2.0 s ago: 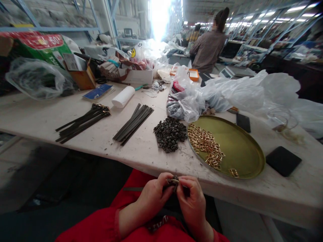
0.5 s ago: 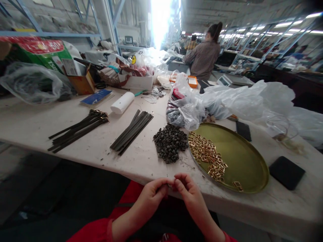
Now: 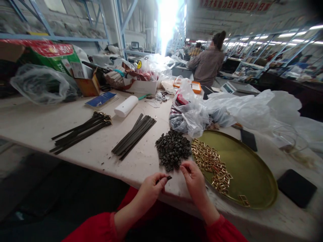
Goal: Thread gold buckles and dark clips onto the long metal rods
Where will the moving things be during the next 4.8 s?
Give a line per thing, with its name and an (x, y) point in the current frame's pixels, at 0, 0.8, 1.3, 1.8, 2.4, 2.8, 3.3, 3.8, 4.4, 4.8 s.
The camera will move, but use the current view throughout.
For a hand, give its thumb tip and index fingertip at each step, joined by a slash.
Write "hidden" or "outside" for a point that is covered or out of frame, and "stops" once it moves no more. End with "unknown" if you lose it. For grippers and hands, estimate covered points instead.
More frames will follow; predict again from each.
long dark strap: (164, 179) (135, 220) (133, 214) (172, 213) (173, 230) (172, 217) (175, 201) (148, 194) (180, 221) (173, 196)
gold buckle: (180, 207) (178, 197) (179, 200) (188, 211) (185, 232) (181, 219) (183, 204) (185, 203) (190, 228) (191, 209)
small dark clip: (181, 165) (178, 201) (174, 205) (176, 215) (176, 217) (177, 219) (178, 202) (180, 201) (184, 224) (188, 202)
left hand: (168, 179)/(171, 180) (176, 199)/(179, 180) (174, 199)/(170, 194) (177, 221)/(177, 216) (179, 234)/outside (174, 221)/(170, 228) (175, 202)/(172, 210) (174, 202)/(174, 202) (183, 229)/(179, 227) (168, 236)/(171, 233)
right hand: (181, 168)/(180, 168) (183, 196)/(180, 189) (178, 205)/(173, 194) (179, 209)/(180, 210) (180, 230)/(172, 215) (182, 217)/(175, 216) (188, 201)/(181, 203) (190, 203)/(184, 207) (194, 229)/(186, 227) (177, 239)/(175, 237)

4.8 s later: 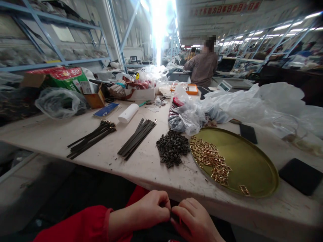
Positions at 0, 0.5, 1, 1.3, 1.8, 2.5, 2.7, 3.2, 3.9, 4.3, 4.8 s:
long dark strap: (171, 186) (166, 171) (160, 172) stops
gold buckle: (185, 195) (187, 183) (189, 174) stops
small dark clip: (183, 189) (188, 175) (184, 174) stops
long dark strap: hidden hidden hidden hidden (135, 135) (150, 188) (150, 184) (146, 188) (154, 170) (158, 177) (162, 188)
small dark clip: hidden hidden hidden hidden hidden hidden (179, 159) (182, 158) (171, 168) (167, 177) (171, 185)
left hand: (165, 215)/(168, 214) (160, 174)/(162, 172) (156, 174)/(162, 170) (155, 155)/(154, 156) (145, 134)/(144, 134) (162, 178)/(166, 177) (161, 176)/(165, 175) (158, 174)/(163, 173) (163, 170)/(165, 169) (166, 180)/(164, 180) (165, 188)/(167, 189)
right hand: (173, 216)/(171, 216) (186, 178)/(186, 175) (187, 174)/(187, 169) (185, 174)/(185, 169) (189, 175)/(189, 168) (182, 161)/(181, 160) (180, 161)/(181, 161) (181, 159)/(182, 160) (171, 169)/(171, 173) (167, 179)/(169, 181) (170, 184)/(171, 190)

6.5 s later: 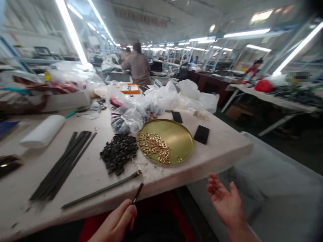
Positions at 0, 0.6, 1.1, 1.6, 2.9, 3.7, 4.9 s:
long dark strap: hidden (123, 202) (106, 195) (97, 212) (115, 201) (114, 212) (118, 181)
small dark clip: hidden hidden (129, 158) (128, 174) (126, 187) (116, 210) hidden
right hand: (219, 179)/(210, 175) (134, 185)/(139, 192) (131, 157)/(131, 160) (126, 173)/(133, 168) (125, 185)/(128, 182) (116, 206)/(121, 206) (140, 159)/(142, 161)

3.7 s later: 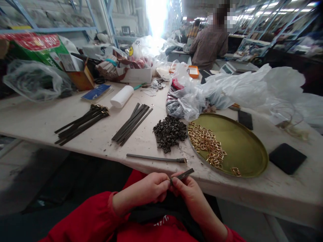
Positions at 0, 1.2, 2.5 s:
long dark strap: (171, 182) (179, 159) (168, 157)
gold buckle: hidden (201, 153) (179, 160)
left hand: (172, 183)/(171, 193) (179, 161)/(177, 169) (178, 158)/(173, 164)
right hand: (174, 178)/(173, 179) (204, 149)/(201, 151) (184, 160)/(181, 154)

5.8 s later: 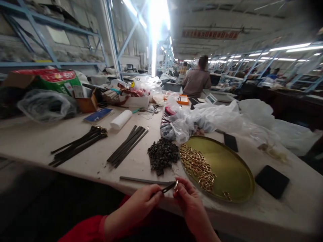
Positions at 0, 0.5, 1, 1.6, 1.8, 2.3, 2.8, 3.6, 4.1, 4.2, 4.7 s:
long dark strap: (164, 191) (152, 196) (154, 202) (155, 200) (157, 200) (158, 203) (158, 205) (163, 207) (162, 207) (162, 206) (138, 223)
gold buckle: (176, 186) (164, 194) (163, 198) (162, 198) (164, 201) (163, 204) (164, 205) (161, 207) (160, 206) (160, 206) (164, 203)
left hand: (161, 193)/(162, 200) (160, 196)/(163, 201) (158, 202)/(156, 207) (162, 202)/(161, 206) (164, 202)/(161, 207) (162, 204)/(159, 211) (162, 207)/(159, 212) (161, 210)/(161, 216) (160, 209)/(159, 218) (160, 209)/(159, 218) (162, 212)/(161, 219)
right hand: (178, 184)/(177, 179) (166, 194)/(165, 187) (163, 203)/(163, 194) (164, 198)/(163, 196) (164, 200)/(165, 200) (168, 214)/(164, 205) (168, 206)/(165, 206) (168, 211)/(165, 208) (164, 218)/(160, 208) (164, 217)/(160, 209) (167, 209)/(165, 206)

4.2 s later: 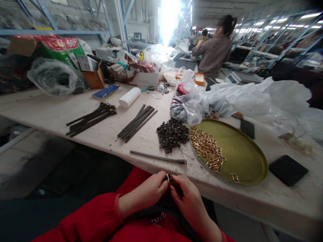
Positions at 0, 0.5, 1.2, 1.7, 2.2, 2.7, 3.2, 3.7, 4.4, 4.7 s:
long dark strap: (171, 179) (148, 189) (140, 186) (137, 179) (138, 181) (139, 186) (138, 191) (143, 189) (141, 182) (147, 180)
gold buckle: (169, 178) (173, 176) (171, 179) (170, 182) (170, 184) (170, 184) (170, 185) (174, 186) (176, 174) (176, 170)
left hand: (169, 181)/(167, 188) (171, 184)/(170, 189) (169, 182)/(165, 187) (166, 185)/(163, 186) (167, 185)/(164, 187) (168, 185)/(165, 191) (167, 188)/(166, 194) (168, 193)/(173, 174) (172, 181)/(177, 173) (175, 176)/(177, 162)
right hand: (173, 188)/(169, 181) (176, 182)/(174, 179) (174, 185)/(173, 182) (169, 180)/(171, 181) (171, 181)/(172, 184) (173, 195)/(170, 186) (174, 191)/(170, 189) (175, 189)/(174, 192) (178, 174)/(179, 171) (180, 172)/(179, 171)

